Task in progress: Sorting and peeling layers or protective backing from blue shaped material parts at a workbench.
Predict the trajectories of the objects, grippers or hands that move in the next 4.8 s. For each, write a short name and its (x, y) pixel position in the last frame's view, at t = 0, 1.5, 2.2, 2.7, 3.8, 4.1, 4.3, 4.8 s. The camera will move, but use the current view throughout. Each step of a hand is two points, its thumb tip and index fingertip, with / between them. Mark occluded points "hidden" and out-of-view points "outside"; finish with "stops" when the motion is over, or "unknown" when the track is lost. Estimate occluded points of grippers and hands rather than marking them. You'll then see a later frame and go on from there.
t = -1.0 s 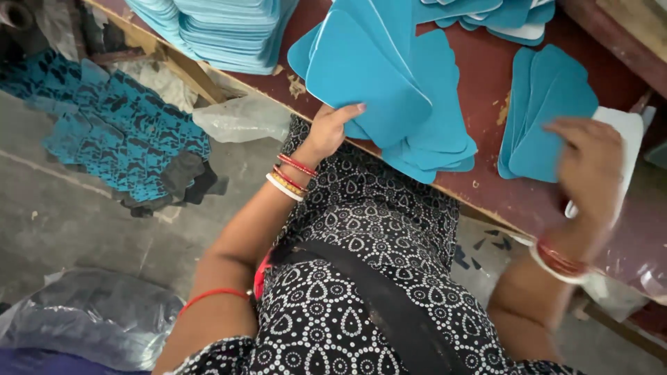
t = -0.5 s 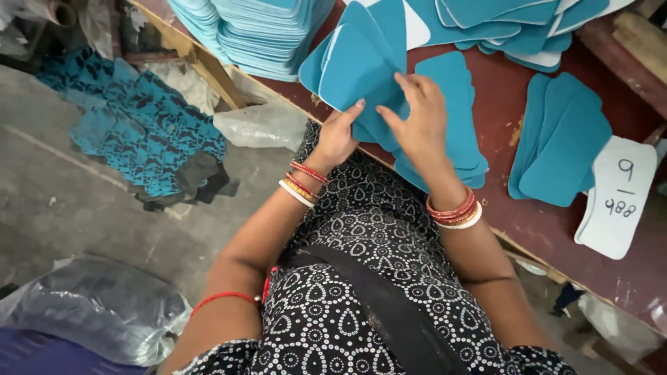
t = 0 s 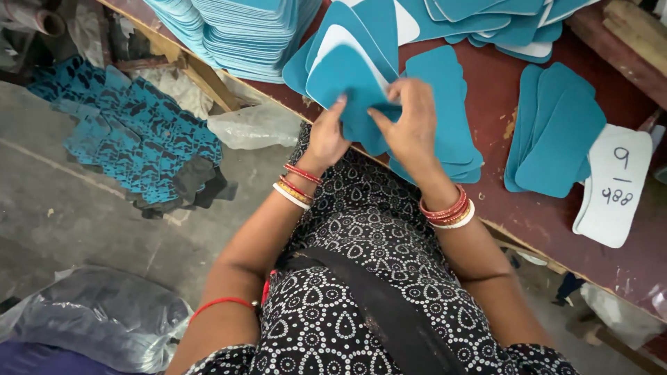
bunch of blue cut pieces: (344, 71) (325, 74) (374, 110) (373, 110) (349, 124) (353, 120) (361, 119) (344, 118)
blue cut piece with white back: (349, 89) (417, 95) hidden hidden hidden hidden hidden hidden
blue cut piece with white back: (346, 52) (459, 105) (580, 122) (580, 122) (580, 122) hidden hidden hidden
blue cut piece with white back: hidden (347, 71) (397, 104) (393, 106) (447, 90) (447, 90) (447, 90) hidden
blue cut piece with white back: hidden hidden hidden hidden (382, 125) (582, 99) (573, 123) (573, 123)
blue cut piece with white back: hidden hidden hidden hidden hidden (384, 118) (391, 116) (428, 106)
left hand: (342, 99)/(361, 89) (330, 95)/(334, 89) (382, 136)/(386, 123) (381, 142)/(386, 126) (367, 148)/(368, 135) (365, 143)/(369, 131) (370, 142)/(377, 137) (367, 145)/(367, 136)
right hand: (372, 113)/(392, 91) (458, 118)/(475, 113) (421, 135)/(437, 112) (390, 155)/(399, 128) (405, 149)/(427, 139) (563, 128)/(575, 115) (441, 139)/(453, 130) (437, 131)/(444, 131)

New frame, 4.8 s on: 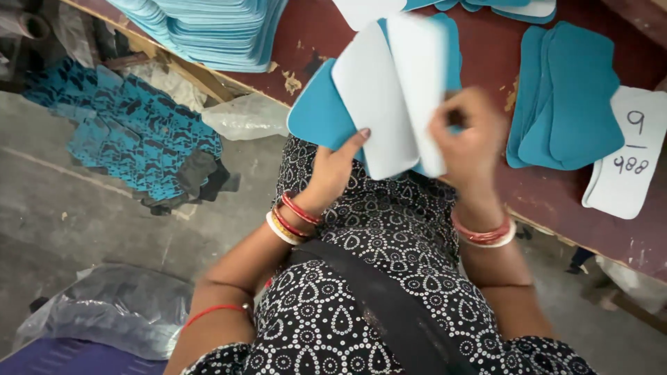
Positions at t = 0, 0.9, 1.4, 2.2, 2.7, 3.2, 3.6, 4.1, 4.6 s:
bunch of blue cut pieces: (339, 107) (351, 108) (356, 115) (387, 120) (334, 109) (326, 115) (294, 112) (341, 108) (377, 125)
blue cut piece with white back: (422, 89) (442, 73) (442, 73) (442, 73) (442, 73) (442, 73) hidden hidden hidden
blue cut piece with white back: (373, 99) (555, 89) (569, 101) stops
blue cut piece with white back: hidden (384, 104) (402, 106) (409, 115) (370, 93) (395, 94) (426, 84) stops
blue cut piece with white back: hidden hidden hidden hidden (320, 115) (352, 77) (350, 86) (596, 50) (582, 91)
left hand: (365, 134)/(365, 124) (364, 136)/(362, 122) (366, 134)/(372, 121) (377, 137)/(374, 116) (326, 109)/(316, 94) (350, 119)/(341, 102) (323, 115)/(313, 97) (325, 106)/(333, 93) (380, 144)/(379, 115)
right hand: (436, 113)/(443, 113) (569, 99)/(582, 86) (405, 133)/(443, 83) (402, 129)/(410, 99) (405, 126)/(405, 96) (384, 158)/(422, 86) (426, 128)/(457, 84) (568, 118)/(582, 97) (390, 145)/(376, 136)

